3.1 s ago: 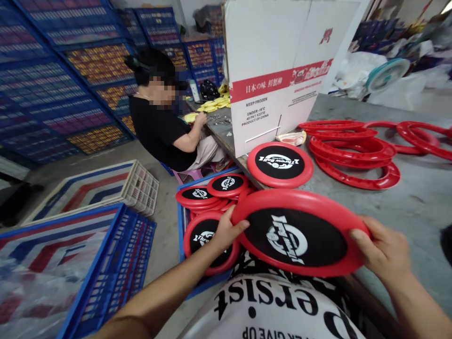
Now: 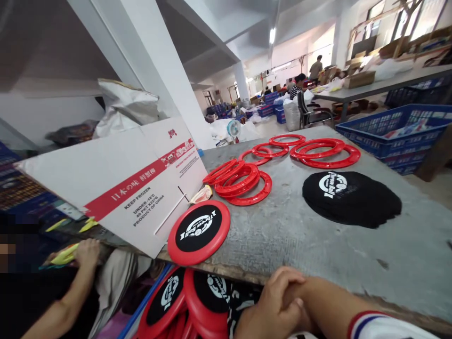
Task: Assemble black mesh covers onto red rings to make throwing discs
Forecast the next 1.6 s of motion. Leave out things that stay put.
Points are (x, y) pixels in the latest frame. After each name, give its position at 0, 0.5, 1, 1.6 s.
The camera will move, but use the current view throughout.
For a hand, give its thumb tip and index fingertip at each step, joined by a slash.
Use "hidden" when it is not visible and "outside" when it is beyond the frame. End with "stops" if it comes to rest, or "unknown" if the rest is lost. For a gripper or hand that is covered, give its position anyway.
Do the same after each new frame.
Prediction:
left hand: (296, 306)/(306, 283) (298, 299)/(299, 282) (247, 250)/(251, 238) (256, 249)/(257, 235)

